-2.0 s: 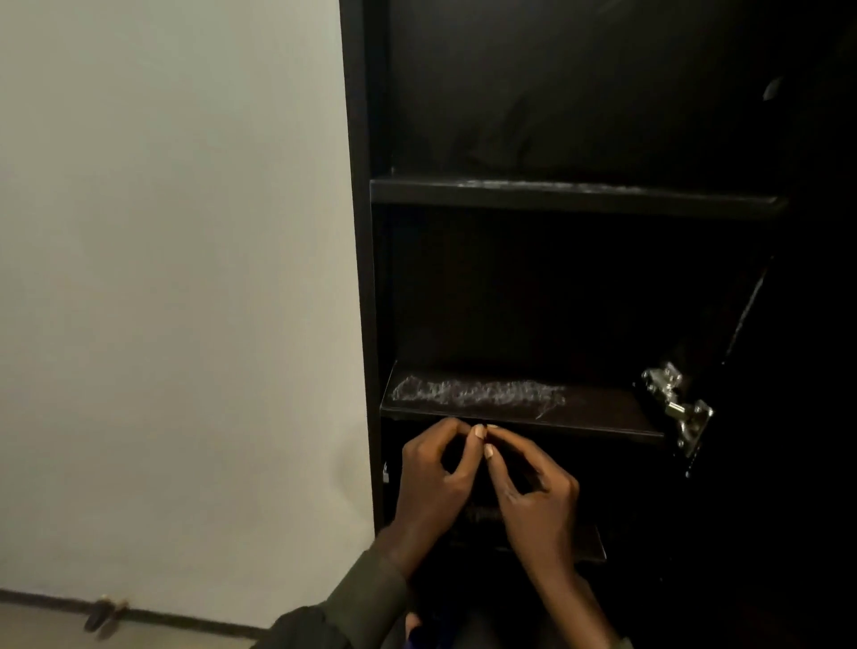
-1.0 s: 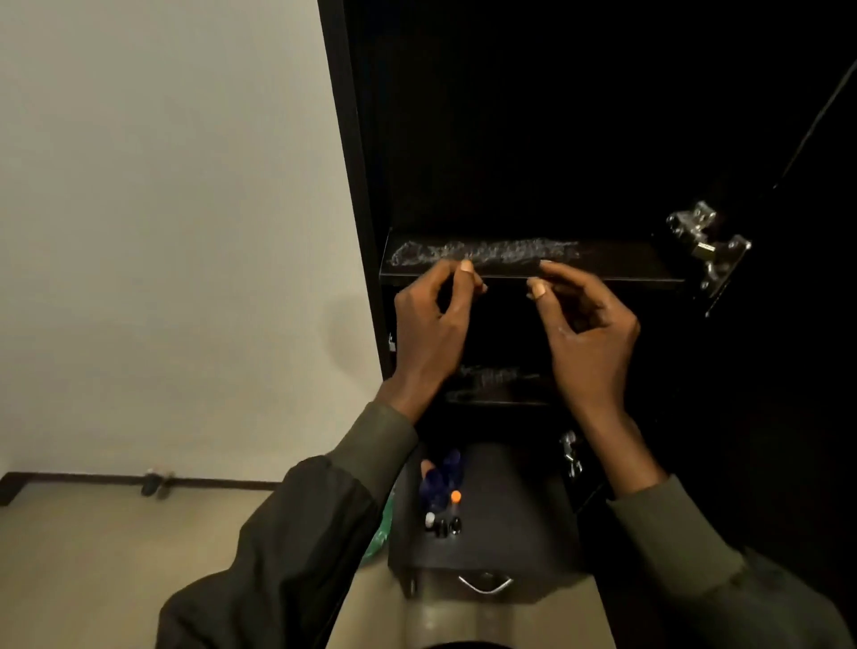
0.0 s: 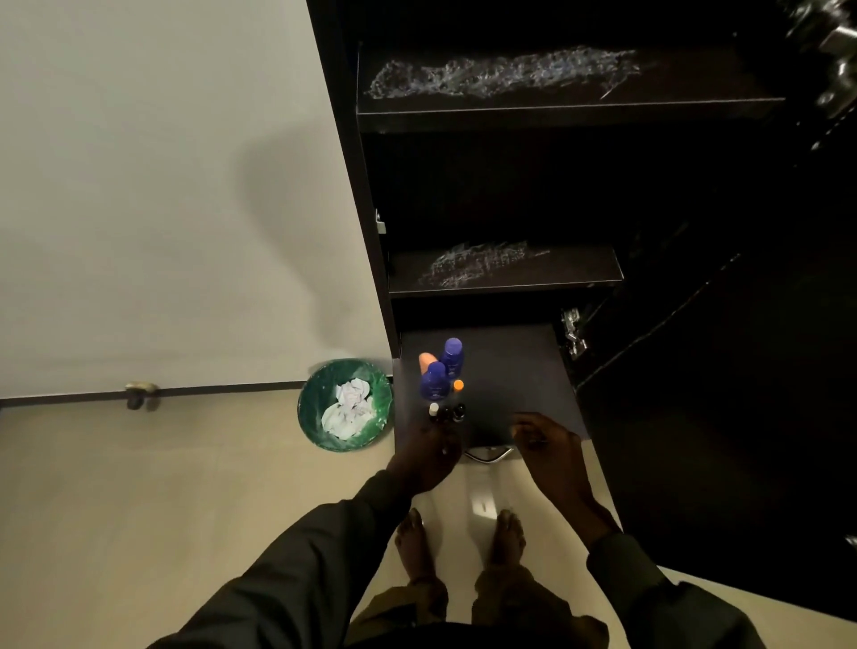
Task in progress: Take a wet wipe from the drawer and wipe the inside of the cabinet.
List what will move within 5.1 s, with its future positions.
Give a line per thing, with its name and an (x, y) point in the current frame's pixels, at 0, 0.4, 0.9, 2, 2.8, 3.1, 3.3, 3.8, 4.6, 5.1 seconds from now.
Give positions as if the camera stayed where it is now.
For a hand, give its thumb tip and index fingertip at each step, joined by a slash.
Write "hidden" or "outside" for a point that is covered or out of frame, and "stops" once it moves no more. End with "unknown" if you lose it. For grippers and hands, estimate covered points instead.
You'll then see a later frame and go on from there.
dark drawer with metal handle: (487, 451) (487, 451) (492, 453) (496, 477) (502, 508) stops
blue wet wipe pack: hidden hidden hidden (477, 461) (474, 483) stops
left hand: (453, 445)/(450, 466) (470, 472)/(464, 459) (483, 488)/(486, 471) (490, 533)/(487, 498) (503, 559)/(498, 534) (500, 558)/(499, 545) (491, 542)/(491, 530) (458, 491)/(452, 473) (469, 482)/(465, 479) (465, 475)/(470, 478)
right hand: (517, 439)/(512, 421) (517, 473)/(509, 455) (507, 485)/(502, 451) (502, 537)/(495, 495) (477, 483)/(470, 470) (468, 469)/(469, 469) (472, 475)/(471, 470) (460, 481)/(463, 470) (474, 474)/(474, 473) (487, 481)/(485, 475)

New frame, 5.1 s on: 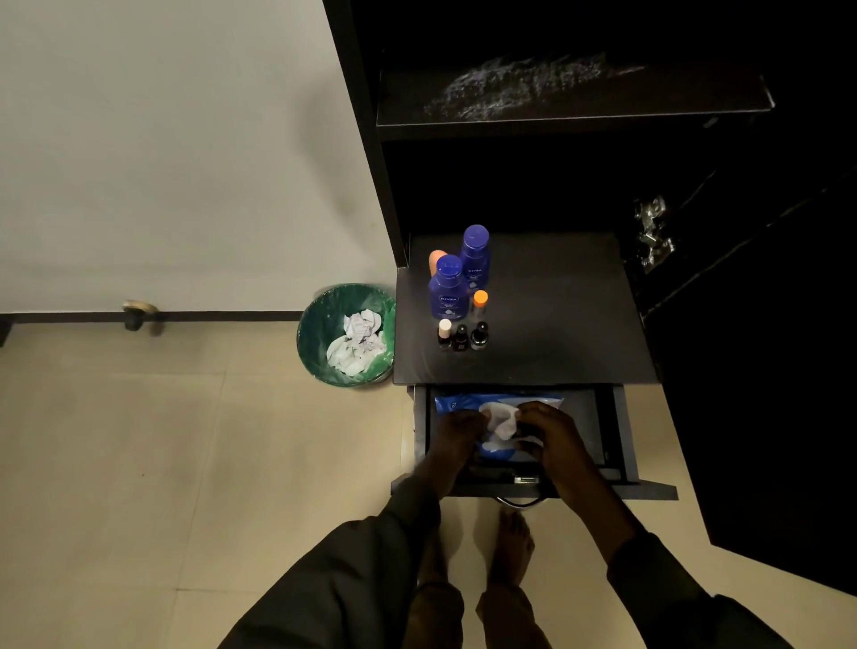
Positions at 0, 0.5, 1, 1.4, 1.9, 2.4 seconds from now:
white wet wipe: (501, 423) (515, 418) (517, 423) (513, 417) (556, 427) (545, 414)
left hand: (483, 417)/(490, 423) (491, 405)/(492, 413) (495, 416)/(491, 409) (508, 427)/(508, 405) (518, 422)/(519, 420) (548, 426)/(555, 416)
right hand: (512, 427)/(510, 420) (551, 422)/(554, 413) (521, 448)/(523, 414) (540, 438)/(538, 427) (568, 426)/(569, 422) (550, 429)/(548, 412)

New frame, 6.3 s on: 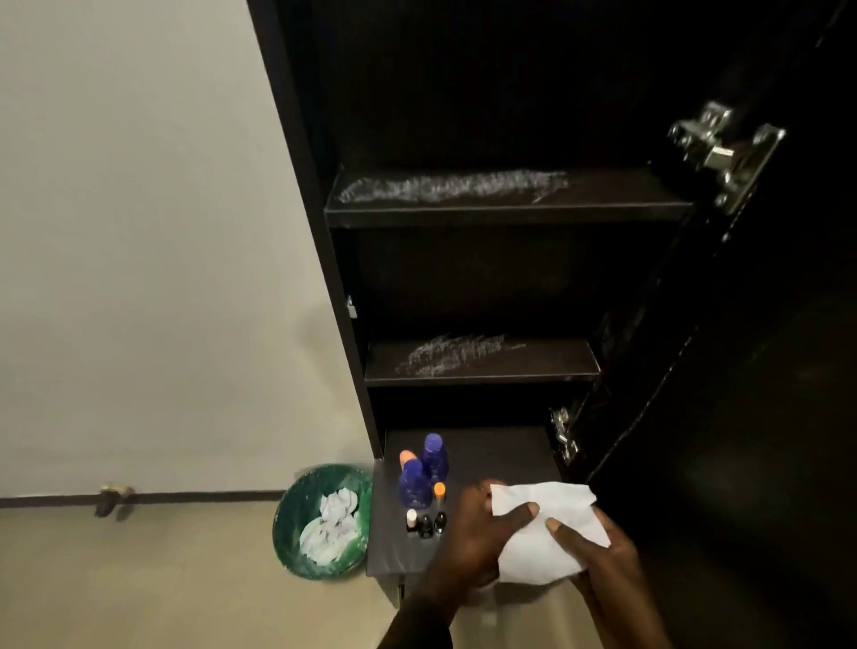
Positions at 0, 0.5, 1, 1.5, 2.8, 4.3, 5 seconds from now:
white wet wipe: (545, 531) (567, 367) (720, 75) hidden hidden outside outside
left hand: (529, 511)/(519, 508) (530, 333)/(530, 331) (599, 24)/outside unknown
right hand: (530, 517)/(543, 505) (580, 371)/(588, 328) (817, 25)/(799, 2) unknown

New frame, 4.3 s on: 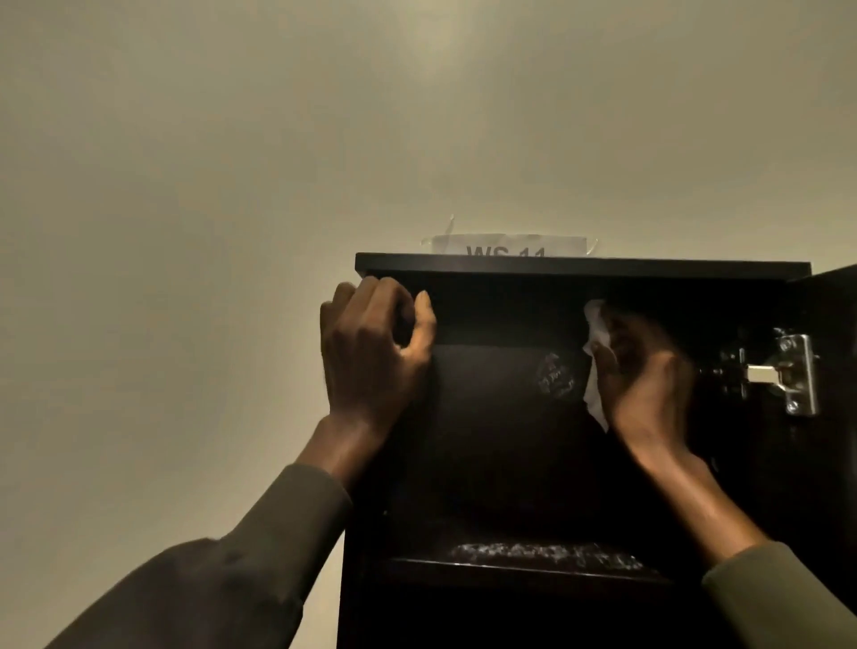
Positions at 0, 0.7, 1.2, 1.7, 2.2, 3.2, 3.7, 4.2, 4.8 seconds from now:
white wet wipe: (596, 363) (555, 390) (547, 391) (466, 449) (459, 378) (405, 525) (482, 525) (518, 522) (484, 519)
left hand: (416, 297)/(404, 323) (377, 336)/(391, 331) (375, 335)/(387, 332) (374, 334)/(384, 333) (375, 337)/(383, 334) (371, 336)/(384, 334) (368, 377)/(378, 378) (370, 420)/(374, 431) (370, 415)/(372, 432)
right hand: (603, 343)/(608, 309) (574, 372)/(557, 354) (574, 375)/(557, 356) (479, 452)/(463, 433) (483, 366)/(471, 356) (411, 522)/(383, 516) (496, 520)/(473, 506) (525, 505)/(510, 487) (481, 506)/(466, 491)

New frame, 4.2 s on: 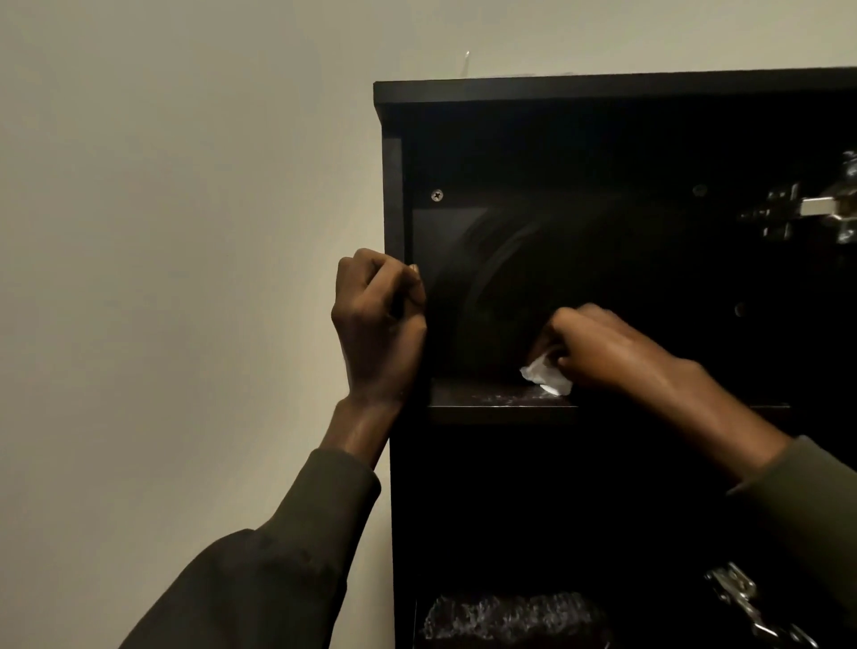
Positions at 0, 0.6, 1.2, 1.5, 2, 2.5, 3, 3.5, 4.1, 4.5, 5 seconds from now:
white wet wipe: (546, 375) (518, 371) (455, 383) (525, 379) (650, 372) (489, 376) (715, 376) (555, 372) (732, 371) (538, 370) (567, 372)
right hand: (553, 359)/(537, 346) (514, 360)/(498, 348) (454, 363)/(438, 361) (428, 391)/(412, 388) (600, 374)/(602, 383) (439, 407)/(453, 401) (651, 376)/(656, 383) (502, 392)/(504, 381) (642, 370)/(680, 416) (474, 395)/(507, 393) (520, 387)/(534, 393)

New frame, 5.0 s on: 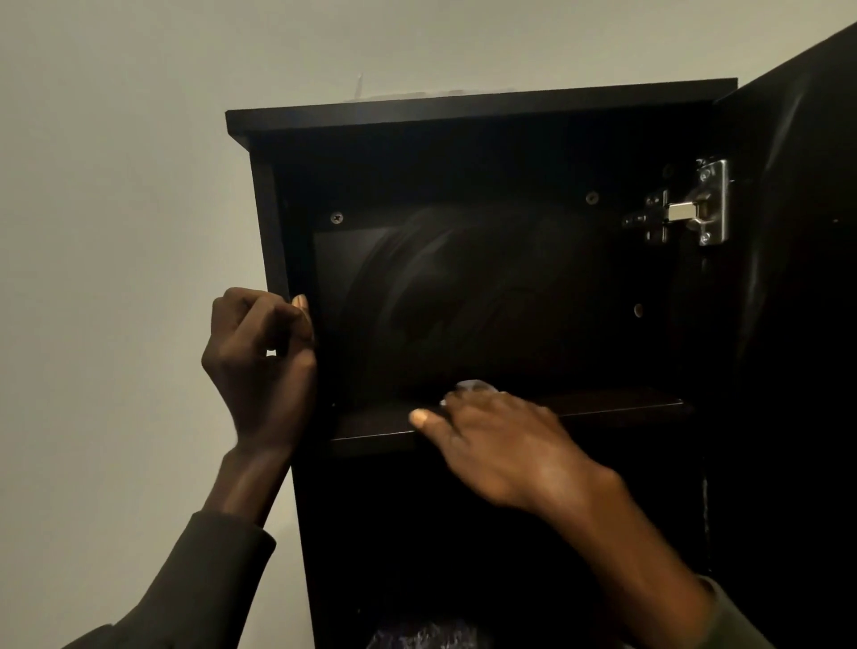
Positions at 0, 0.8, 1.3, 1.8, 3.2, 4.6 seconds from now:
white wet wipe: (471, 388) (351, 410) (430, 348) (342, 402) (343, 368) (410, 410)
left hand: (290, 302)/(297, 332) (295, 306)/(298, 330) (293, 307)/(297, 330) (289, 309)/(292, 332) (291, 307)/(292, 332) (294, 327)/(300, 360)
right hand: (418, 410)/(446, 411) (358, 441)/(331, 427) (447, 342)/(415, 329) (342, 405)/(334, 392) (365, 366)/(357, 357) (411, 419)/(414, 428)

